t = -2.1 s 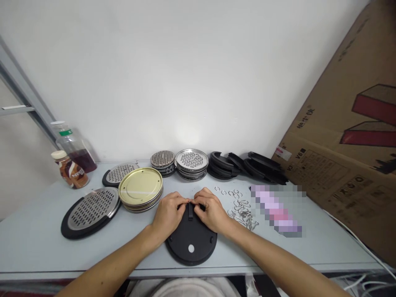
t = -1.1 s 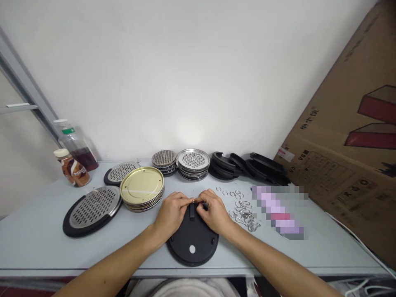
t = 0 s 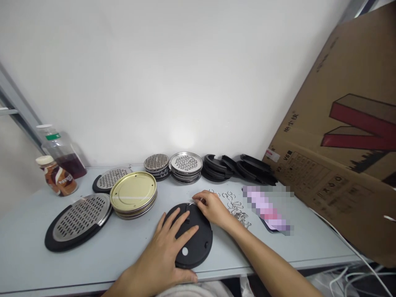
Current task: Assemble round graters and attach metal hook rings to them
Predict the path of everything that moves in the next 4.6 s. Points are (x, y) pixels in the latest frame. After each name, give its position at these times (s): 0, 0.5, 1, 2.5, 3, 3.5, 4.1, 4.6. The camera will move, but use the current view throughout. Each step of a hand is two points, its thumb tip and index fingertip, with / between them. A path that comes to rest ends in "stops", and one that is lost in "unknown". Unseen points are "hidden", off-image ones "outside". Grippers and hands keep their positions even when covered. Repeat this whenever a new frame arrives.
round grater with black plastic case: (187, 234) (188, 227) (182, 216) hidden (115, 173) stops
left hand: (191, 282)/(198, 227) (188, 253)/(192, 223) (161, 212)/(163, 198) unknown
right hand: (198, 200)/(191, 199) (197, 195)/(203, 206) (200, 188)/(207, 199) (193, 203)/(194, 211) (186, 224)/(183, 203) (187, 228)/(185, 202) (190, 235)/(187, 202) (188, 232)/(187, 204)

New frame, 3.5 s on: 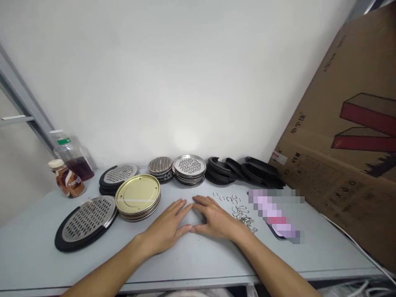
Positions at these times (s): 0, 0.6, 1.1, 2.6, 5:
gold metal base plate: (138, 193) (138, 193) (138, 193) (180, 210) (190, 226)
left hand: (190, 228)/(193, 206) (185, 234)/(189, 212) (180, 217)/(185, 214) (182, 227)/(187, 227) (187, 266)/(193, 224)
right hand: (191, 232)/(189, 206) (193, 239)/(190, 205) (192, 236)/(190, 207) (195, 239)/(201, 191) unknown

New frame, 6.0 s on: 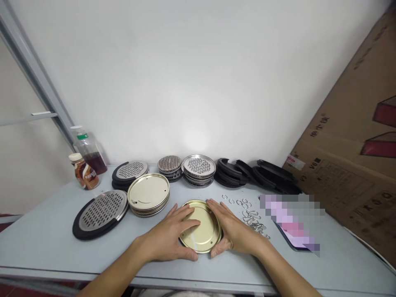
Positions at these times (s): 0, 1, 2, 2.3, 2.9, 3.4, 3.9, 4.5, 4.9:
small perforated metal disc: (170, 163) (171, 158) (203, 221) (201, 225) (198, 225) (198, 222) stops
left hand: (196, 262)/(201, 222) (176, 168)/(169, 152) (189, 259)/(193, 206) (190, 259)/(193, 216) (189, 256)/(190, 217) (189, 253)/(192, 217) (189, 247)/(192, 220) (187, 245)/(194, 224) (188, 245)/(192, 224)
right hand: (212, 259)/(206, 202) (214, 261)/(205, 200) (212, 235)/(207, 210) (211, 238)/(206, 213) (208, 237)/(205, 212) (209, 230)/(206, 209) (212, 222)/(205, 208) (211, 217)/(208, 211) (210, 227)/(205, 210)

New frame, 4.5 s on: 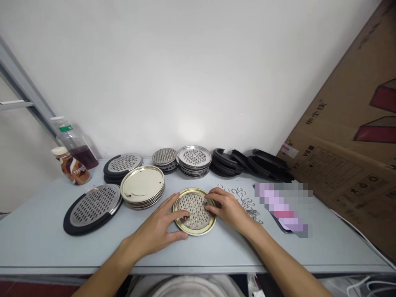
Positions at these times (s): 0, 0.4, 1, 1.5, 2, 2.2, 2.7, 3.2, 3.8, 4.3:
left hand: (183, 235)/(189, 214) (184, 235)/(187, 214) (184, 230)/(191, 217) (184, 228)/(187, 213) (185, 230)/(188, 209) (185, 231)/(189, 211) (186, 234)/(191, 213) (186, 236)/(191, 211) (188, 239)/(188, 215) (186, 240)/(183, 222)
right hand: (206, 207)/(203, 201) (205, 216)/(201, 200) (203, 215)/(199, 201) (206, 215)/(202, 207) (207, 214)/(202, 208) (208, 217)/(204, 209) (205, 220)/(208, 214) (200, 219)/(197, 197) (200, 217)/(201, 204) (203, 206)/(197, 200)

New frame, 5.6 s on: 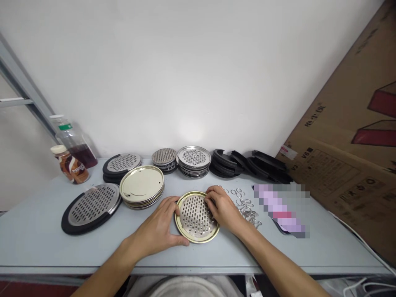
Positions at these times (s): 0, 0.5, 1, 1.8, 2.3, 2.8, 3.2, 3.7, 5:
small perforated metal disc: (197, 215) (197, 216) (196, 216) (197, 213) (209, 199) (207, 203) (205, 205) (198, 213) (196, 218)
left hand: (185, 244)/(181, 219) (187, 240)/(179, 220) (187, 239)/(179, 220) (188, 241)/(178, 221) (181, 200)/(185, 193) (183, 198)/(189, 199) (185, 199)/(188, 194) (190, 243)/(187, 202) (189, 248)/(187, 202)
right hand: (208, 198)/(206, 203) (207, 201)/(204, 203) (202, 199)/(200, 201) (208, 196)/(206, 199) (220, 186)/(218, 184) (216, 192)/(212, 190) (214, 195)/(210, 190) (208, 202)/(204, 201) (206, 207)/(201, 202)

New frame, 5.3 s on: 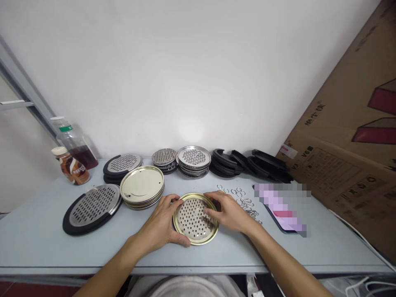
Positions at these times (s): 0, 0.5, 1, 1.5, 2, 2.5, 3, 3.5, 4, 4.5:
silver perforated grater lid: (193, 156) (193, 156) (193, 156) (193, 156) (193, 156) (193, 156) (193, 156) (193, 156) (193, 156) (218, 169)
left hand: (189, 248)/(186, 203) (190, 248)/(186, 204) (189, 246)/(186, 203) (189, 246)/(187, 203) (187, 248)/(182, 192) (187, 248)/(187, 197) unknown
right hand: (206, 210)/(201, 198) (204, 209)/(202, 207) (204, 207)/(203, 212) (204, 206)/(203, 211) (215, 200)/(203, 192) (217, 198)/(208, 191) (201, 241)/(195, 198) (204, 196)/(201, 178) (202, 164)/(199, 167) (240, 168)/(239, 166)

